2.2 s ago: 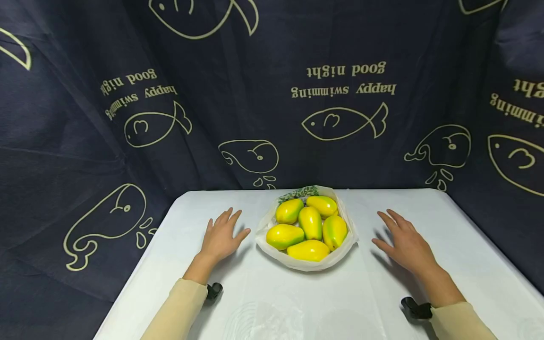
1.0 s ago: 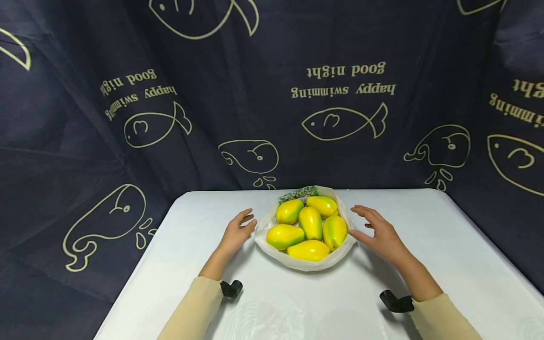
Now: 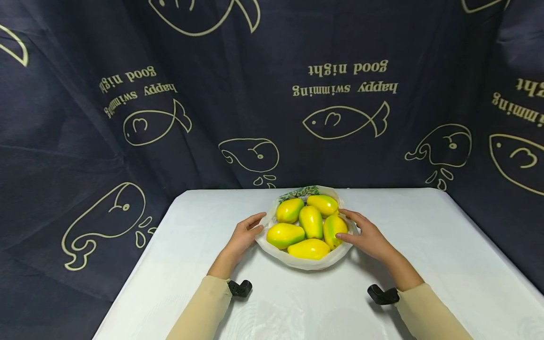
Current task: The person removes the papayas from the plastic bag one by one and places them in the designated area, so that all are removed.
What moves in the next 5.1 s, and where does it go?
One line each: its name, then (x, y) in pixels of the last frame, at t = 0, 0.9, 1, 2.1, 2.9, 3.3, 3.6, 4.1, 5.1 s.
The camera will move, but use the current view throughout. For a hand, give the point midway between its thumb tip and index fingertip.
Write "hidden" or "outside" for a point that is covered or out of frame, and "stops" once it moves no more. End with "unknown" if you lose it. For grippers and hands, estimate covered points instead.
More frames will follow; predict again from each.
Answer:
yellow-green papaya: (335, 230) (335, 230) (335, 230) (336, 228) (353, 214) (365, 214) (371, 215) stops
right hand: (339, 222) (338, 230) (338, 230) (338, 226) (356, 212) (368, 211) (374, 213) (378, 217) (379, 215)

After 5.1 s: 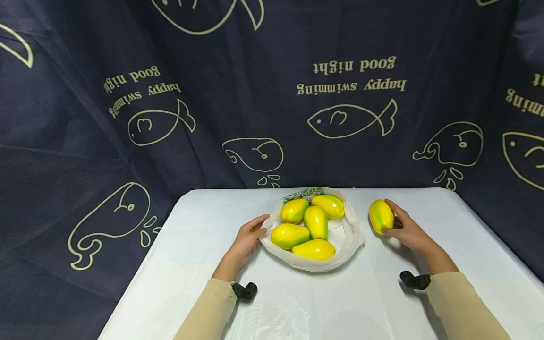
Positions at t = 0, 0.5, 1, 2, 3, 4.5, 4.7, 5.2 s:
yellow-green papaya: (381, 217) (383, 218) (384, 218) (392, 220) stops
right hand: (386, 216) (386, 215) (386, 215) (379, 207) (340, 227) (323, 251) stops

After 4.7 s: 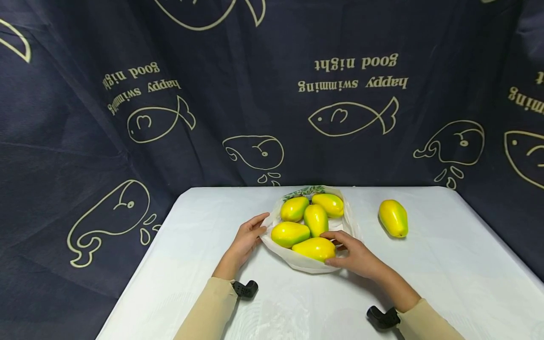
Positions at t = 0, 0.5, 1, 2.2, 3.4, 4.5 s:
yellow-green papaya: (315, 248) (315, 249) (318, 246) (350, 219) (391, 208) (422, 212)
right hand: (324, 250) (324, 251) (328, 245) (359, 220) (402, 211) (432, 217)

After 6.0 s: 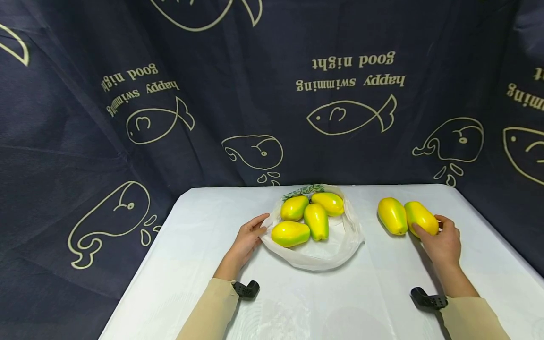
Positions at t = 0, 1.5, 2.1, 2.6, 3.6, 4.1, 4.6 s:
right hand: (433, 223) (421, 207) (386, 204) (355, 213) (329, 222) (325, 222) (324, 222)

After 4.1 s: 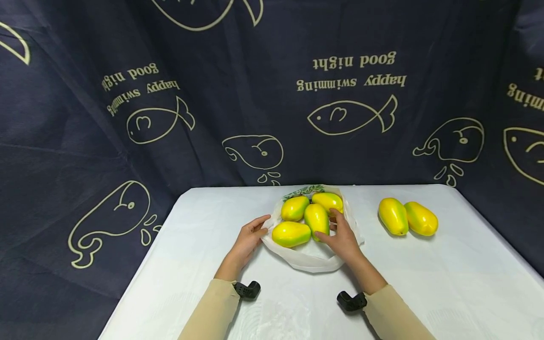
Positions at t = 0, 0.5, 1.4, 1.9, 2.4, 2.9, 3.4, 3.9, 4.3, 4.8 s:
yellow-green papaya: (317, 221) (317, 221) (322, 216) (334, 206) (350, 199) (382, 195) (408, 195) (426, 199) (446, 202) (452, 213)
right hand: (325, 222) (324, 222) (330, 218) (344, 208) (362, 202) (395, 199) (422, 197) (441, 201) (462, 206) (470, 218)

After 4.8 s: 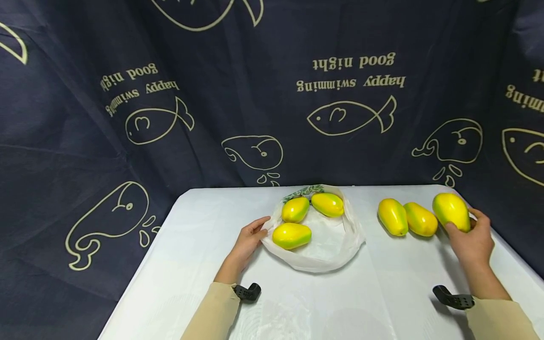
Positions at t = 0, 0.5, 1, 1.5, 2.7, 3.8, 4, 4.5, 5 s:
yellow-green papaya: (451, 213) (452, 221) (450, 225) stops
right hand: (469, 218) (469, 225) (467, 228) (468, 229) (447, 211) (368, 213) (357, 214) (329, 224) (310, 229)

